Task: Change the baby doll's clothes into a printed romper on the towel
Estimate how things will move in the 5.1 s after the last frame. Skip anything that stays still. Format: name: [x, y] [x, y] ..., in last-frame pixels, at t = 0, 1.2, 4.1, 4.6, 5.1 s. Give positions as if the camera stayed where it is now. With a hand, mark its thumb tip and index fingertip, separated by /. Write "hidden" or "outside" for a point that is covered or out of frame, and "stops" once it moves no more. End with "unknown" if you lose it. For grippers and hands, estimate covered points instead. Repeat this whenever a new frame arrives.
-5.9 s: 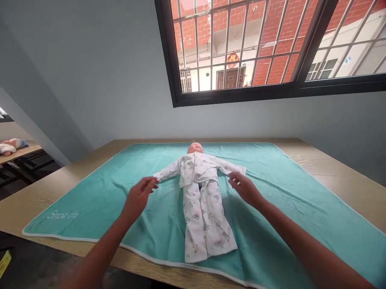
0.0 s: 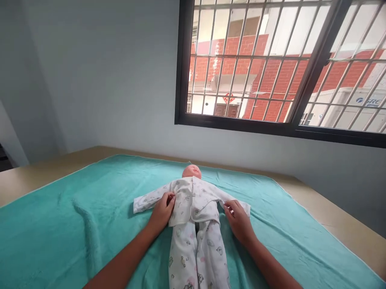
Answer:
baby doll: [194, 207] [203, 219] stops
white printed baby shirt: [194, 201] [203, 212] [202, 212] [204, 211] [199, 214]
left hand: [176, 197]/[176, 198] [185, 210]/[176, 227] [191, 192]/[194, 191] [200, 183]/[202, 181] [196, 187]/[202, 187]
right hand: [224, 209]/[223, 209] [226, 222]/[225, 228] unknown

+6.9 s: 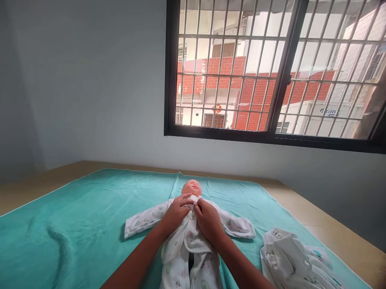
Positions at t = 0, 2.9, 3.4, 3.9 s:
left hand: [189, 207]/[197, 203] [174, 211]/[178, 209] [181, 220]/[190, 215] [188, 225]/[187, 218]

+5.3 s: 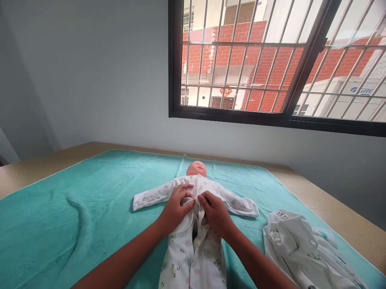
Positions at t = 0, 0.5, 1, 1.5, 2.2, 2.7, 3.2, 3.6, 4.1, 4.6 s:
baby doll: [195, 206] [195, 206] [195, 206] [195, 206] [195, 206] [196, 201] [196, 197] [211, 193] [201, 200] [202, 200]
white printed baby shirt: [195, 201] [196, 201] [223, 207] [229, 209] [230, 209] [223, 204] [168, 199] [178, 201] [175, 203] [175, 203]
left hand: [192, 199]/[195, 201] [193, 202]/[200, 202] [152, 178]/[154, 180] [147, 185]/[151, 178] [167, 188]/[169, 183] [169, 186]/[168, 187] [164, 185]/[165, 186] [162, 182]/[162, 185] [166, 185]/[167, 185] [184, 185]/[186, 181]
right hand: [199, 195]/[203, 206] [200, 193]/[203, 205] [236, 208]/[246, 212] [260, 201]/[263, 205] [203, 190]/[204, 185] unknown

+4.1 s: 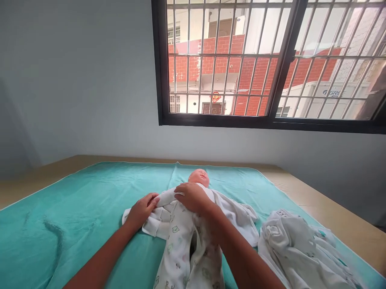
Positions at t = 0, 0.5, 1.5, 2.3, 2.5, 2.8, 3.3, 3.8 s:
baby doll: [194, 210] [194, 211] [176, 200] [187, 213] stops
white printed baby shirt: [166, 217] [166, 217] [220, 220] [227, 229] stops
white printed baby pants: [191, 250] [191, 250] [191, 250] [191, 250] [191, 250] [191, 250] [188, 238] [187, 248]
left hand: [157, 198]/[158, 198] [175, 196]/[178, 191] [199, 186]/[196, 182] [197, 194]/[196, 192] [177, 199]/[177, 198] [171, 208]/[173, 200] [176, 220]/[171, 210] [173, 212]/[167, 221]
right hand: [176, 196]/[174, 194] [228, 206]/[226, 202] [252, 199]/[252, 205] [249, 194]/[246, 198] [253, 193]/[246, 199] [215, 211]/[215, 208] [205, 218]/[213, 227] [207, 213]/[213, 221]

